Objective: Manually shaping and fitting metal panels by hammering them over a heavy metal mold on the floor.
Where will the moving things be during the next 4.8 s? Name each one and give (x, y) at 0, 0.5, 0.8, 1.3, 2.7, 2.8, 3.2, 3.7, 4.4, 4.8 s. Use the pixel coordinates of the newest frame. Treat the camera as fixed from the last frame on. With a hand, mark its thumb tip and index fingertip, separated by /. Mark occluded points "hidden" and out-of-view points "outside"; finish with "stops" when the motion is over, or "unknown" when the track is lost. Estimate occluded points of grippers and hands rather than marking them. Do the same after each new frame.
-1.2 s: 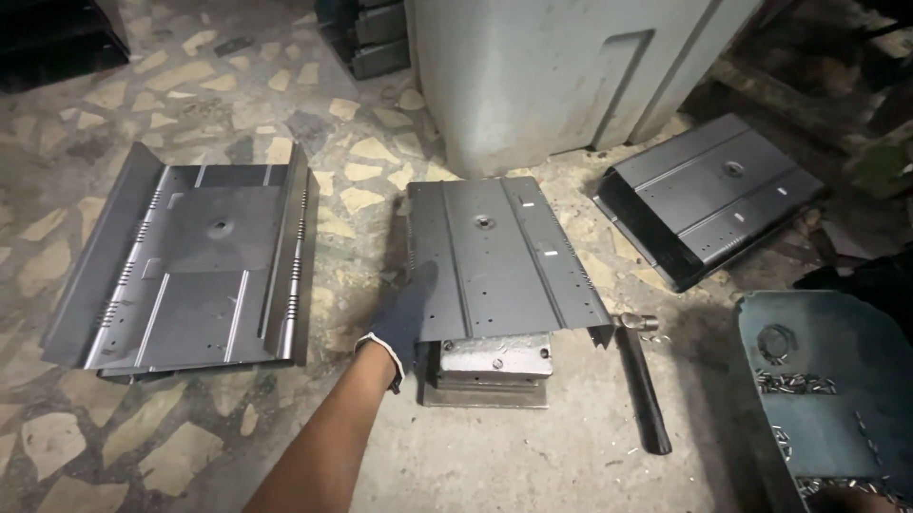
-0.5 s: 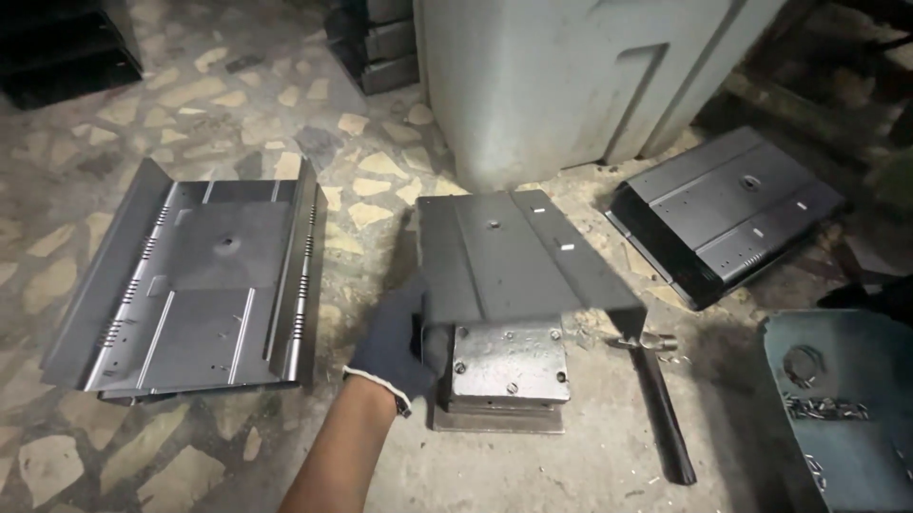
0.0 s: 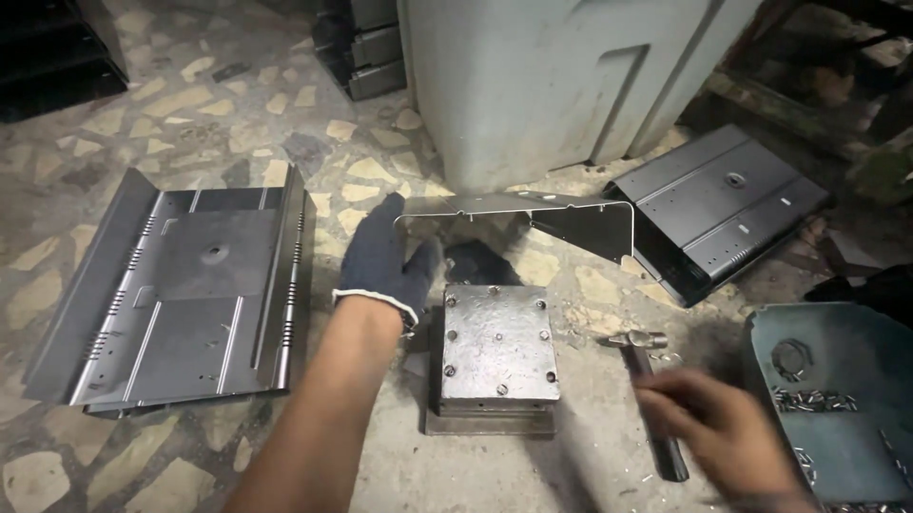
gray bent sheet-metal panel: (516, 212) (517, 215) (514, 214) (514, 223) (498, 263) (498, 264) (495, 266) stops
hammer with dark handle: (646, 385) (646, 385) (646, 385) (646, 385) hidden hidden hidden hidden (647, 378) (644, 349)
left hand: (393, 202)/(400, 197) (415, 231)/(401, 204) (401, 223)/(400, 206) (399, 222)/(409, 218) (435, 309)/(443, 315) (434, 312)/(442, 317) (431, 313)/(439, 319) (435, 311)/(439, 323) (434, 319)/(439, 317) (435, 318)/(437, 328)
right hand: (652, 398)/(648, 391) (488, 336)/(490, 322) (487, 331)/(495, 323) (494, 338)/(492, 325) (556, 326)/(599, 327) (556, 326)/(592, 328) (552, 329)/(593, 330) (555, 327)/(588, 329) (629, 379)/(663, 377) (634, 381)/(645, 395)

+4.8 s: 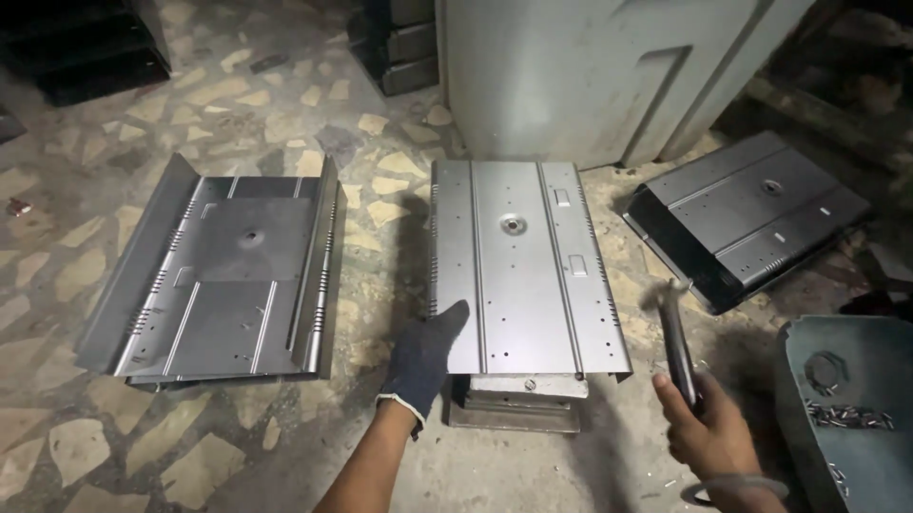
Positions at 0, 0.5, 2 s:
gray bent sheet-metal panel: (522, 264) (515, 261) (541, 272)
hammer with dark handle: (678, 349) (577, 297) (665, 381)
left hand: (462, 309)/(463, 319) (461, 307)/(459, 320) (506, 320)/(459, 304)
right hand: (660, 382)/(671, 397) (586, 351)/(599, 373) (697, 428)/(694, 404)

